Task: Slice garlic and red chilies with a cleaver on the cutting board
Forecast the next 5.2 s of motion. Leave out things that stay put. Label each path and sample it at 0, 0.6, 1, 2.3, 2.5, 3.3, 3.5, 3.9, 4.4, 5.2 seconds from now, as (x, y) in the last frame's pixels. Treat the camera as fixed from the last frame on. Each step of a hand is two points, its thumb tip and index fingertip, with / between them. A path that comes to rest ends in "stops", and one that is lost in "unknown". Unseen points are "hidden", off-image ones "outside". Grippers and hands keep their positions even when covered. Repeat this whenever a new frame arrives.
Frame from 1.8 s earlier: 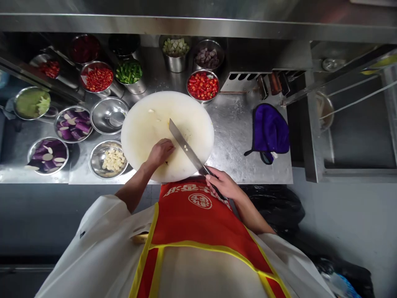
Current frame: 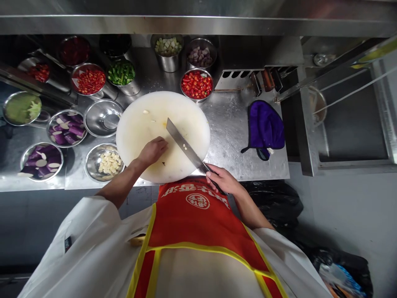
steel cleaver with black handle: (191, 153) (182, 159) (179, 157) (182, 155) (183, 155) (182, 158) (178, 156) (184, 156) (181, 158) (187, 158)
peeled garlic clove: (146, 112) (146, 112) (146, 112) (146, 112) (145, 110) (158, 139) (158, 139) (159, 140) (160, 142) hidden
left hand: (167, 147)/(170, 147) (164, 148)/(167, 149) (165, 148)/(168, 149) (132, 129)/(137, 124) (144, 114)/(149, 111) (156, 141)/(160, 142) (157, 142)/(160, 142) (157, 144)/(161, 143) (159, 145)/(162, 146) (107, 163)/(107, 162)
right hand: (206, 173)/(200, 170) (201, 180)/(194, 172) (196, 178)/(189, 171) (200, 177)/(194, 168) (200, 177)/(195, 168) (198, 176)/(193, 172) (194, 175)/(189, 170) (199, 176)/(195, 174) (198, 178)/(193, 172) (204, 177)/(199, 178)

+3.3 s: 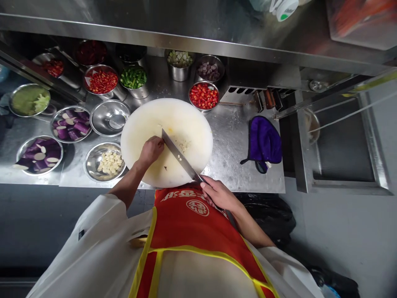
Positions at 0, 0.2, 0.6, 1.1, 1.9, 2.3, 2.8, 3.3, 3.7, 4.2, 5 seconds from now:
steel cleaver with black handle: (185, 164) (182, 162) (187, 163) (184, 164) (190, 165) (197, 158) (201, 155) (210, 154) (194, 165) (215, 177) (200, 158)
left hand: (161, 145)/(164, 146) (161, 146)/(164, 146) (161, 148)/(165, 148) (163, 149)/(165, 151) (108, 162)/(108, 162) (165, 129)/(162, 124) (191, 147)/(191, 143) (173, 140)/(175, 140) (192, 151)/(191, 135) (189, 140)/(188, 130) (174, 144)/(176, 140)
right hand: (200, 183)/(194, 179) (196, 182)/(191, 177) (201, 184)/(196, 181) (200, 185)/(194, 179) (206, 185)/(200, 185) (210, 193)/(207, 176) (209, 187)/(206, 174) (218, 190)/(213, 168) (211, 194)/(199, 177) (236, 221)/(228, 198) (215, 175)/(210, 180)

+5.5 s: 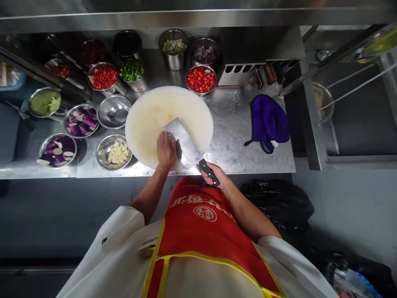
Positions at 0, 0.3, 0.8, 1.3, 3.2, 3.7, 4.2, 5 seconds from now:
steel cleaver with black handle: (187, 148) (181, 161) (286, 204) outside hidden (300, 233) (202, 142) (188, 126)
pile of garlic trimmings: (171, 138) (165, 141) (306, 178) hidden hidden hidden hidden hidden
left hand: (175, 140)/(170, 131) (163, 142)/(160, 138) (288, 170)/(285, 162) outside unknown
right hand: (206, 161)/(206, 171) (196, 170)/(198, 181) (315, 247)/(291, 230) outside unknown

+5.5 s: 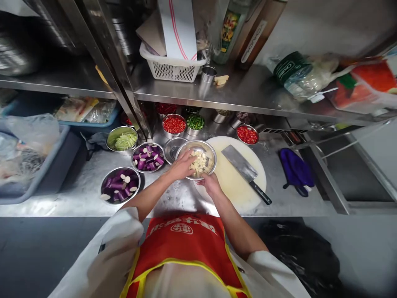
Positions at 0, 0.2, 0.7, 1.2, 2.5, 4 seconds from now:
steel bowl of sliced garlic: (197, 160) (200, 155) (200, 148) (202, 146) (209, 152) (207, 159)
left hand: (194, 171)/(197, 158) (198, 162)/(199, 155) (194, 157)/(198, 156) (189, 150)/(192, 152) (180, 146)/(183, 144) (187, 145)/(187, 145)
right hand: (200, 174)/(198, 170) (201, 168)/(200, 163) (201, 159)/(201, 156) (199, 157)/(202, 153) (206, 164)/(209, 160) (204, 171)/(207, 169)

